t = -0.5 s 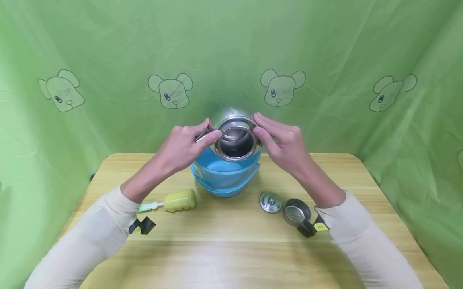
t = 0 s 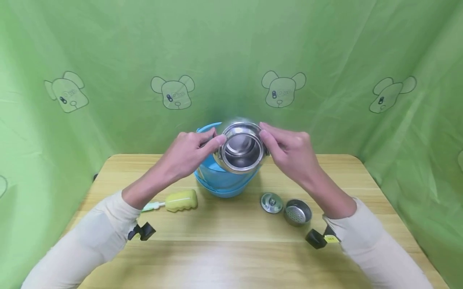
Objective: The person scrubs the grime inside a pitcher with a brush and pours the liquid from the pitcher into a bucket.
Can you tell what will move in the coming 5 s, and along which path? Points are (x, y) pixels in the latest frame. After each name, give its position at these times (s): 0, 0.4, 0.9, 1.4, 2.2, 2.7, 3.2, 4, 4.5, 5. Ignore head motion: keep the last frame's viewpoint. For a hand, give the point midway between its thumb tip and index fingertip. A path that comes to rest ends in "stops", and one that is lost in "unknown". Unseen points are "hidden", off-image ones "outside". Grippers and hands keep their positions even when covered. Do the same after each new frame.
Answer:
stainless steel teapot-style pitcher: (239, 145) (246, 156) (252, 173) (258, 188) (256, 211) (249, 222) (244, 224) (240, 225) stops
left hand: (233, 135) (239, 146) (246, 163) (253, 178) (249, 200) (243, 209) (238, 210) (234, 211) stops
right hand: (271, 132) (277, 141) (285, 157) (290, 170) (285, 193) (278, 203) (272, 205) (268, 206) stops

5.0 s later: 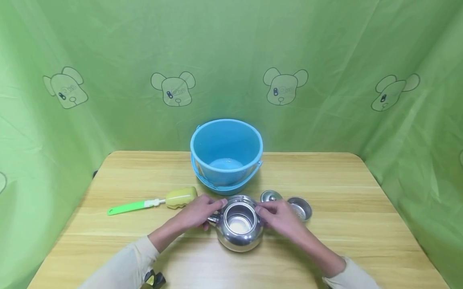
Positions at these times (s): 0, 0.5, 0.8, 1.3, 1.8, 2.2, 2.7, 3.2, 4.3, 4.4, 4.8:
stainless steel teapot-style pitcher: (239, 224) (239, 224) (239, 223) (239, 223) (240, 223) (240, 223) (239, 223) (239, 223) (234, 224) (233, 224) (228, 224)
left hand: (233, 209) (233, 209) (234, 210) (233, 209) (231, 205) (224, 196) (215, 192) (208, 192) (194, 195) (193, 195) (188, 196)
right hand: (266, 205) (266, 205) (266, 205) (266, 205) (267, 206) (266, 205) (267, 206) (267, 206) (262, 205) (261, 205) (255, 205)

